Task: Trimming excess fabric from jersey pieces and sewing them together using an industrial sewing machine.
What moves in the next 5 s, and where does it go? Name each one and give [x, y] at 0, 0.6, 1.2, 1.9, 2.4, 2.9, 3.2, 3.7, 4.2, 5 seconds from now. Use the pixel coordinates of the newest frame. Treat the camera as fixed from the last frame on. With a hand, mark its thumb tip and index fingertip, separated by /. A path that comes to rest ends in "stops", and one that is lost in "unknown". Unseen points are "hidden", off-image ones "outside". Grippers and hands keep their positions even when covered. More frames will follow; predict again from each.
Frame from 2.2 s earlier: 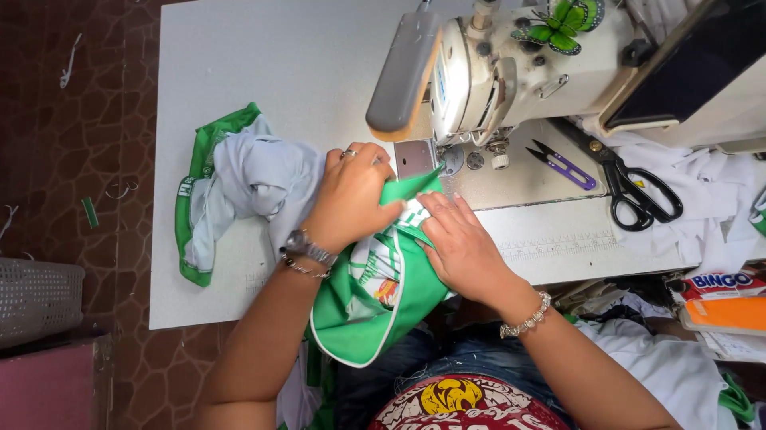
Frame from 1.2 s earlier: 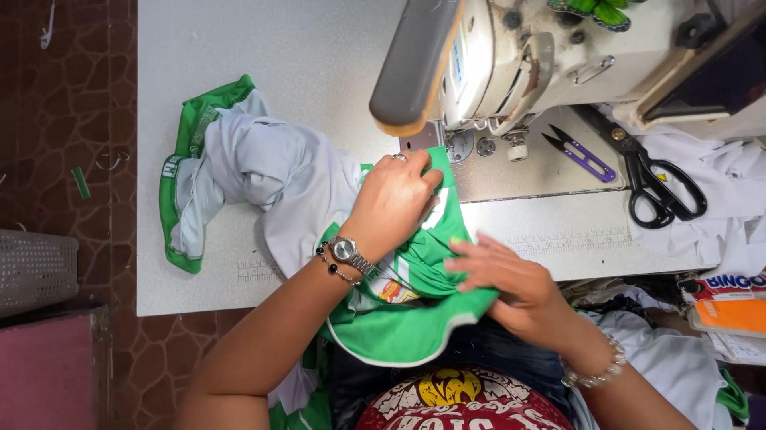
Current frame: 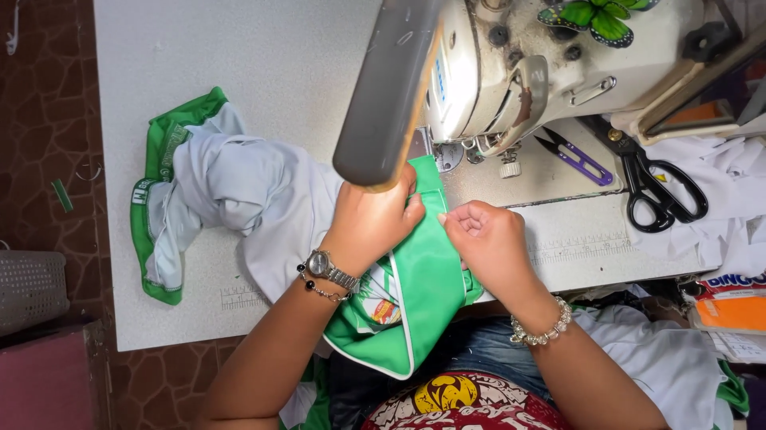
white and green jersey: [297, 217] [292, 223] [303, 235] [300, 241] [302, 218] [301, 214] [301, 212] [301, 213] [299, 215] [300, 193]
left hand: [415, 197]/[402, 195] [421, 191]/[410, 192] [425, 194]/[416, 196] [427, 193]/[419, 192] [429, 187]/[409, 149] [424, 191]/[417, 173] [420, 196]/[418, 179] [425, 193]/[430, 180] [418, 207]/[425, 197] [415, 197]/[426, 180]
right hand: [447, 222]/[446, 226] [448, 222]/[451, 227] [452, 222]/[444, 214] [452, 218]/[446, 207] [446, 218]/[443, 213] [446, 221]/[441, 214] [446, 220]/[439, 210] [447, 219]/[441, 208] [445, 219]/[442, 209] [434, 210]/[440, 186]

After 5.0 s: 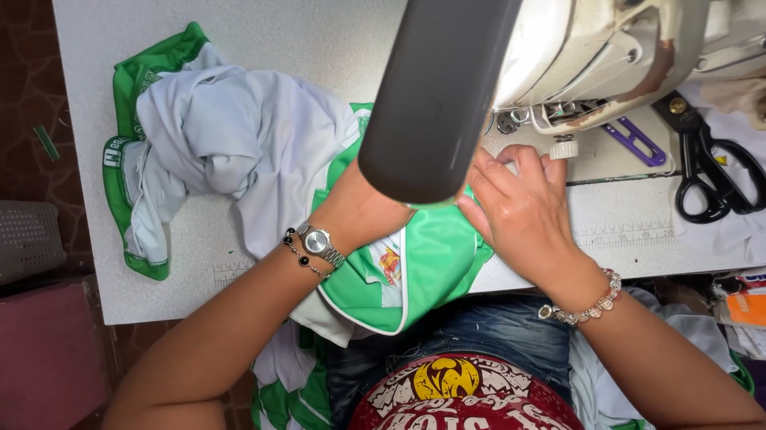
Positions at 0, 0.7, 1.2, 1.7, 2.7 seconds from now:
left hand: [433, 178]/[447, 158] [375, 176]/[385, 166] [424, 186]/[444, 170] [431, 170]/[475, 133] [433, 174]/[456, 147]
right hand: [454, 194]/[462, 165] [474, 180]/[477, 176] [493, 189]/[493, 159] outside [497, 158]/[467, 145]

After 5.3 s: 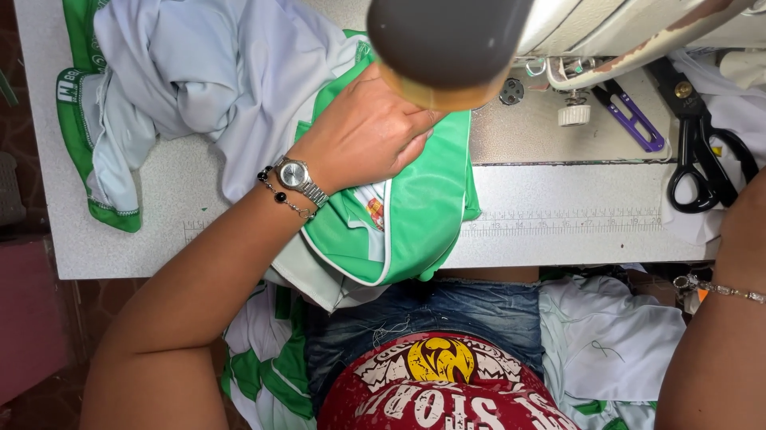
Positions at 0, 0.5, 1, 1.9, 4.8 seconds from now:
white and green jersey: [275, 102] [275, 107] [285, 115] [282, 125] [282, 125]
long white fabric strip: hidden hidden hidden outside [467, 153]
left hand: [422, 121]/[443, 108] [427, 140]/[454, 114] [439, 133]/[471, 107] [491, 417]/[542, 389] [57, 264]/[84, 238]

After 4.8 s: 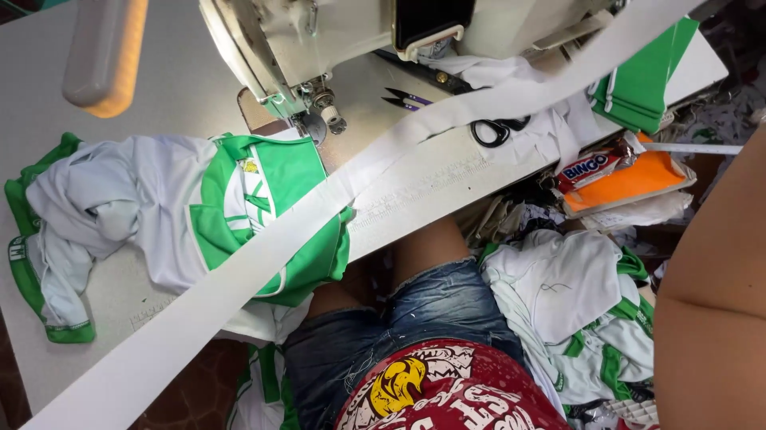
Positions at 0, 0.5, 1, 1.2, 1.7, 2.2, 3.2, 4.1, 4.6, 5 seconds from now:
long white fabric strip: [353, 179] [365, 243] [383, 342] [425, 295] [371, 287] [320, 297] [363, 251] [362, 265] [363, 260] [353, 253]

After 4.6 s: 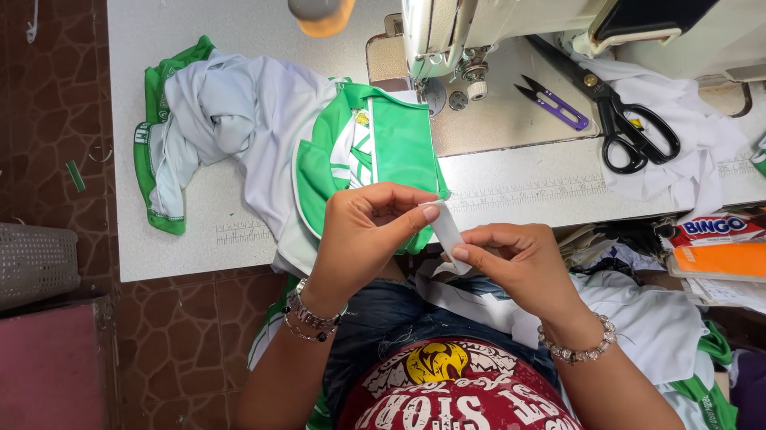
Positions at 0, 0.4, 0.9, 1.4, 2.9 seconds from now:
long white fabric strip: [455, 257] [448, 247] [431, 198] stops
left hand: [437, 210]/[437, 199] [427, 207]/[424, 198] [409, 104]/[408, 108] [414, 100]/[416, 104] [373, 127]/[380, 136]
right hand: [454, 253]/[451, 243] [457, 257]/[452, 249] [426, 152]/[425, 147] [427, 145]/[428, 142] [423, 134]/[429, 121]

